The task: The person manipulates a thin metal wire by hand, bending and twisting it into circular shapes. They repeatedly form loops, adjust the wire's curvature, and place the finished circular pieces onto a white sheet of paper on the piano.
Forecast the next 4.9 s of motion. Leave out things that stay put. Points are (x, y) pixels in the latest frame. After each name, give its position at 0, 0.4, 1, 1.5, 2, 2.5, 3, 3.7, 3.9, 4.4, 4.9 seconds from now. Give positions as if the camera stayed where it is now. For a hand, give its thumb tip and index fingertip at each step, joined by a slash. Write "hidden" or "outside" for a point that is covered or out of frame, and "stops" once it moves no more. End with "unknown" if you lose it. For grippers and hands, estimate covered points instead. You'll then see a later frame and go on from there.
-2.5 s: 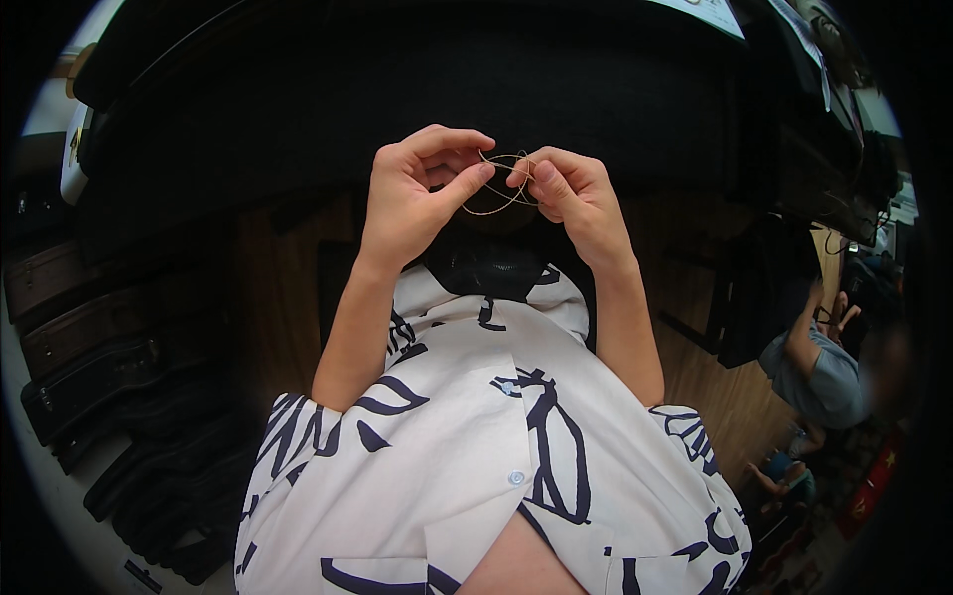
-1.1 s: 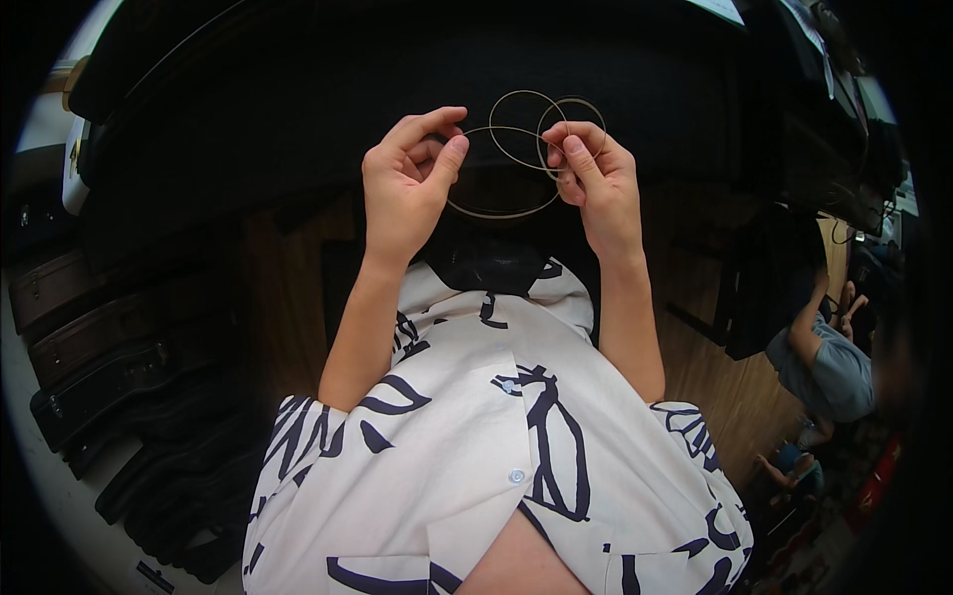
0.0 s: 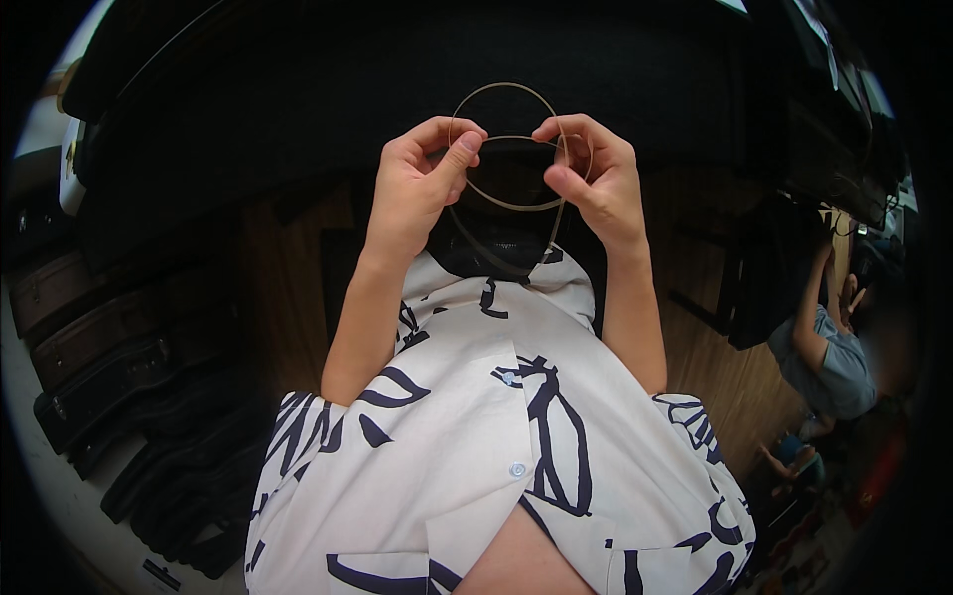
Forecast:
thin brass-colored wire string: (509, 171) (397, 174) (397, 154) (101, 32) outside outside outside outside stops
thin copper-colored wire string: hidden hidden outside hidden hidden hidden hidden outside outside (553, 33) (554, 80)
left hand: (482, 136)/(486, 133) (367, 144)/(387, 153) (178, 232)/(187, 239) (189, 141)/(197, 129) (298, 51)/(293, 42) (356, 32)/(356, 26) (344, 24)/(342, 28) (359, 32)/(352, 60) (389, 42)/(383, 68) (528, 33)/(530, 30) (542, 88)/(538, 89)
right hand: (536, 174)/(538, 133) (601, 155)/(592, 142) (798, 95)/(795, 113) unknown

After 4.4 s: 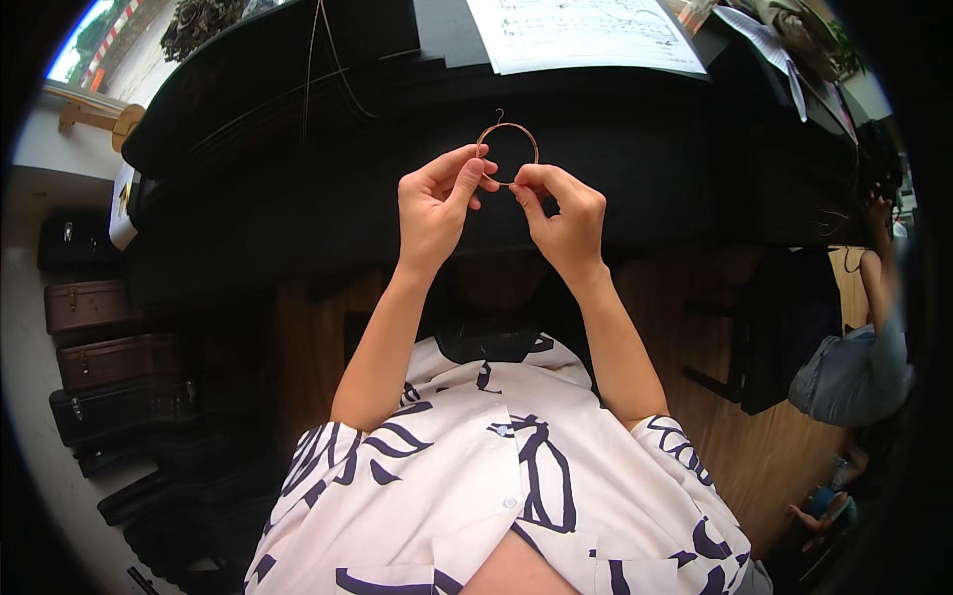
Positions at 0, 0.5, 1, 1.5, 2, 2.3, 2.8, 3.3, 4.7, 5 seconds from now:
thin copper-colored wire string: (508, 153) (511, 202) (508, 212) (514, 211) (512, 199) (505, 198) (513, 195) (518, 217) (505, 228) (492, 231)
left hand: (480, 160)/(488, 151) (494, 214)/(495, 213) (498, 203)/(506, 206) (501, 195)/(500, 191) (491, 182)/(489, 179) (479, 178)/(479, 180) (500, 192)/(496, 188) (502, 200)/(500, 200) (488, 207)/(484, 207) (405, 206)/(414, 218)
right hand: (518, 181)/(523, 176) (521, 175)/(508, 183) (516, 190)/(506, 192) (532, 188)/(524, 188) (545, 170)/(544, 173) (527, 195)/(526, 193) (530, 180)/(531, 180) (549, 175)/(539, 184) (526, 181)/(524, 182) (533, 167)/(525, 168)

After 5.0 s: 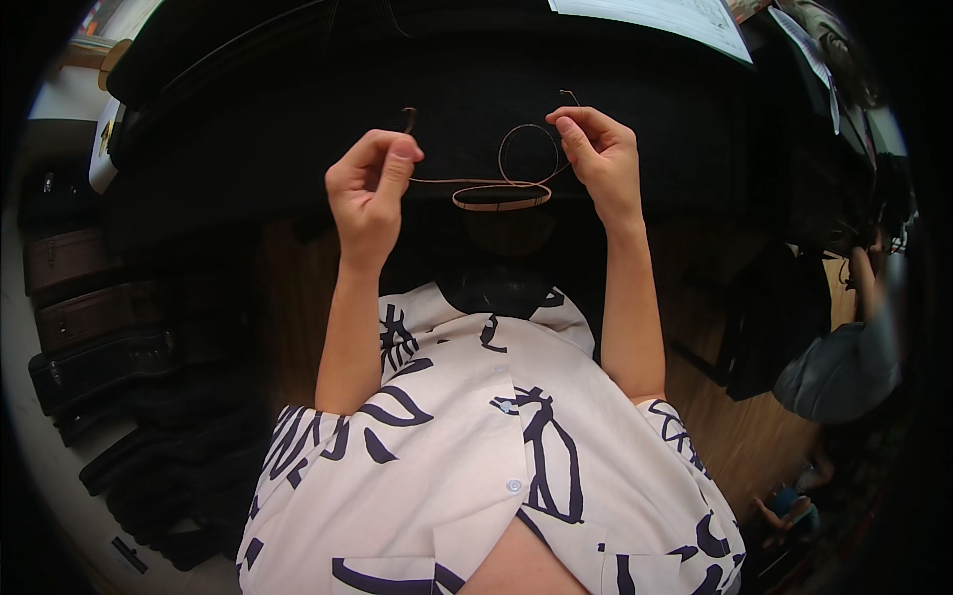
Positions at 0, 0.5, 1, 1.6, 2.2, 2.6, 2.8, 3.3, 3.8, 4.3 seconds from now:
thin copper-colored wire string: (506, 181) (468, 157) (416, 214) (510, 154) (498, 184) (495, 188) (513, 143) (514, 175) (520, 160) (510, 179)
left hand: (409, 142)/(419, 157) (243, 197)/(262, 185) (206, 219)/(221, 203) (163, 280)/(172, 267) (504, 196)/(498, 162) (484, 174)/(484, 168) (498, 174)/(499, 171) (527, 205)/(527, 210) (538, 216)/(535, 219) (475, 232)/(486, 237)
right hand: (558, 119)/(548, 119) (607, 121)/(584, 129) (617, 122)/(593, 127) (572, 159)/(549, 153) (531, 152)/(514, 150) (512, 185)/(513, 180) (519, 178)/(519, 172) (560, 161)/(519, 118) (593, 195)/(550, 112) (504, 206)/(488, 229)

